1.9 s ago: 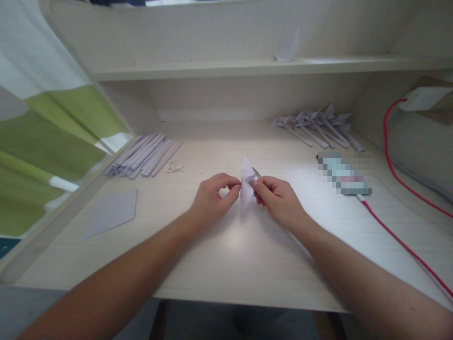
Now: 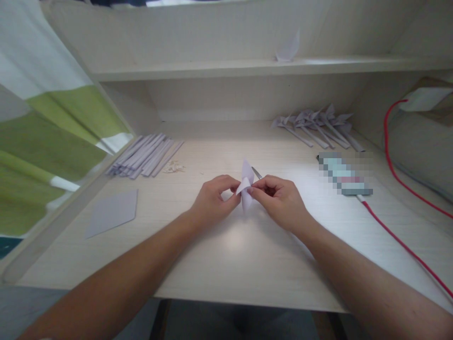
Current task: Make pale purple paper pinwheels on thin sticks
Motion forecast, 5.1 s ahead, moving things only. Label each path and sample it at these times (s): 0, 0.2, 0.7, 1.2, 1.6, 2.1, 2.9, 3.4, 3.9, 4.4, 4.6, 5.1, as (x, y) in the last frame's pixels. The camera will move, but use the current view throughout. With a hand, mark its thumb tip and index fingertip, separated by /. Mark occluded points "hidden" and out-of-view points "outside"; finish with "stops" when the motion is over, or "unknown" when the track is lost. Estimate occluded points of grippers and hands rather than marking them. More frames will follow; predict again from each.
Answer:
pale purple paper pinwheel head: (246, 185) (245, 185) (247, 186) (247, 182) (247, 191) (242, 183) (246, 183) (247, 182) (250, 182) (247, 180) (251, 179) (258, 172)
thin rolled paper stick: hidden hidden hidden hidden hidden hidden hidden hidden hidden (175, 137) (182, 152) (218, 176)
left hand: (240, 192)/(243, 194) (241, 192)/(243, 195) (242, 193)/(245, 193) (245, 188)/(244, 192) (250, 198)/(247, 197) (247, 190)/(240, 194) (243, 188)/(245, 193) (230, 183)/(237, 177) (176, 157)/(171, 155) (176, 138)/(171, 134) (186, 145)/(188, 148) (221, 176)/(231, 187)
right hand: (249, 189)/(251, 196) (249, 190)/(251, 196) (250, 190)/(250, 196) (258, 178)/(258, 178) (253, 187)/(251, 186) (254, 185)/(253, 183) (250, 188)/(249, 194) (249, 187)/(251, 195) (251, 185)/(251, 195) (251, 185)/(257, 198) (255, 180)/(257, 193) (262, 176)/(265, 188)

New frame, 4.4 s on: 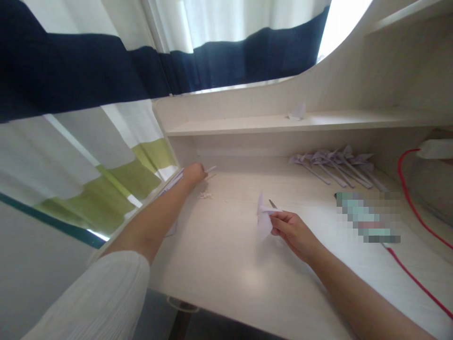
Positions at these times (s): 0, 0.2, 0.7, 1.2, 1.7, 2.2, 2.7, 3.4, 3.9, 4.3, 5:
pale purple paper pinwheel head: (263, 212) (267, 212) (272, 207) (273, 207) (269, 212) (268, 214) (267, 214) (265, 216) (258, 222) (259, 223) (264, 215)
thin rolled paper stick: (208, 171) (214, 184) (240, 207) (241, 215) (241, 215) (243, 221) (244, 222) (244, 221) (237, 225) (238, 226) (241, 216)
left hand: (209, 172)/(206, 169) (217, 180)/(218, 182) (243, 208)/(250, 217) (242, 213)/(243, 225) (242, 212)/(250, 219) (249, 220)/(249, 230) (250, 223)/(256, 225) (250, 223)/(258, 221) (249, 224)/(250, 223) (249, 227)/(251, 228) (243, 216)/(249, 216)
right hand: (266, 217)/(271, 229) (269, 213)/(272, 224) (275, 211)/(279, 221) (276, 215)/(279, 223) (272, 218)/(275, 227) (270, 218)/(275, 229) (270, 219)/(272, 228) (267, 221)/(268, 229) (260, 228)/(264, 239) (258, 228)/(260, 237) (265, 219)/(266, 229)

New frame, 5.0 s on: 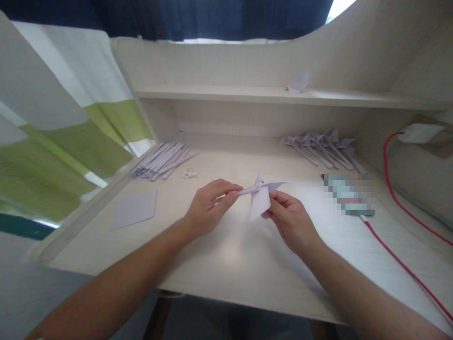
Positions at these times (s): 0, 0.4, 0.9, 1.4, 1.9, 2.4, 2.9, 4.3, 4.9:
pale purple paper pinwheel head: (261, 193) (254, 164) (251, 149) (257, 142) (242, 147) (246, 140) (303, 133) (299, 140) hidden
thin rolled paper stick: (235, 195) (231, 186) (247, 183) (254, 173) (251, 182) (256, 174) (312, 156) (310, 153) hidden
left hand: (238, 194)/(243, 194) (238, 189)/(238, 194) (249, 174)/(251, 178) (258, 175)/(260, 178) (257, 176)/(257, 178) (248, 182)/(250, 182) (251, 193)/(251, 196) (250, 192)/(250, 196) (234, 181)/(238, 181)
right hand: (261, 198)/(261, 208) (262, 189)/(257, 197) (243, 211)/(242, 215) (251, 202)/(250, 206) (255, 202)/(255, 203) (262, 192)/(260, 196) (313, 170)/(317, 166) (300, 151)/(304, 147) (266, 196)/(270, 189)

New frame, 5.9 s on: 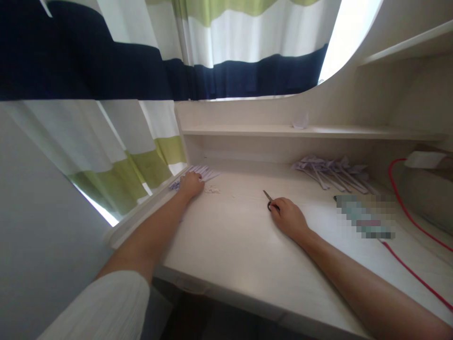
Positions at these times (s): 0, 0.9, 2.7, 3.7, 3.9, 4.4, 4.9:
thin rolled paper stick: hidden hidden (266, 213) (259, 214) (255, 217) (242, 216) (248, 210)
right hand: (273, 206)/(270, 207) (270, 211)/(267, 211) (279, 203)/(278, 208) (270, 214)/(269, 211) (268, 218)/(266, 215) (266, 221)/(264, 220) (267, 219)/(266, 219)

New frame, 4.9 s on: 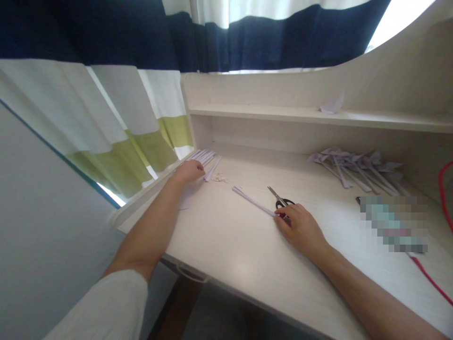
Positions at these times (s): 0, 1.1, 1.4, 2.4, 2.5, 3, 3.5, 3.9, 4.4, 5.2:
thin rolled paper stick: (256, 203) (218, 169) stops
pale purple paper square: hidden hidden hidden (185, 201) (186, 200) (195, 186) (272, 219) (269, 216) (272, 213) (266, 162)
pale purple paper square: hidden hidden hidden (183, 203) (184, 202) (193, 189) (272, 220) stops
left hand: (206, 173)/(205, 173) (187, 207)/(186, 202) (187, 209)/(185, 202) (183, 207)/(181, 203) (182, 204)/(181, 204) (193, 195)/(194, 196) (280, 215)/(267, 219) (275, 219)/(266, 219) (272, 219)/(268, 212) (260, 226)/(265, 228)
right hand: (277, 216)/(275, 216) (216, 176)/(222, 172) (196, 199)/(196, 200) (193, 203)/(193, 201) (193, 203)/(193, 201) (197, 177)/(195, 196) (272, 201)/(271, 214) (271, 206)/(270, 218) (271, 211)/(274, 219) (275, 169)/(275, 173)

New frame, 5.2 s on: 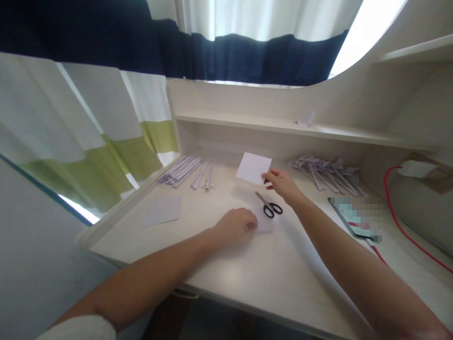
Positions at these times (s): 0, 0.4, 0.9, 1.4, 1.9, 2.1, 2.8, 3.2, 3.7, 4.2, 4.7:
pale purple paper square: (253, 168) (246, 183) (258, 179) hidden hidden hidden hidden hidden hidden hidden hidden
pale purple paper square: (260, 222) (255, 221) (292, 167) (328, 180) (311, 163) (305, 166) (310, 177) (315, 210) (299, 175) (308, 159) (308, 148)
left hand: (250, 231)/(255, 233) (249, 223)/(252, 225) (281, 174)/(286, 177) (319, 163)/(315, 168) (295, 145)/(284, 149) (298, 150)/(285, 150) (320, 171)/(303, 168) (308, 193)/(304, 193) (303, 168)/(290, 167) (289, 157)/(281, 161) (290, 145)/(282, 150)
right hand: (261, 174)/(262, 178) (257, 182)/(259, 182) (314, 169)/(312, 143) (352, 196)/(357, 184) (357, 174)/(341, 137) (329, 158)/(337, 152) (334, 192)/(345, 145) (315, 196)/(309, 172) (318, 177)/(315, 176) (320, 153)/(326, 157) (320, 147)/(324, 152)

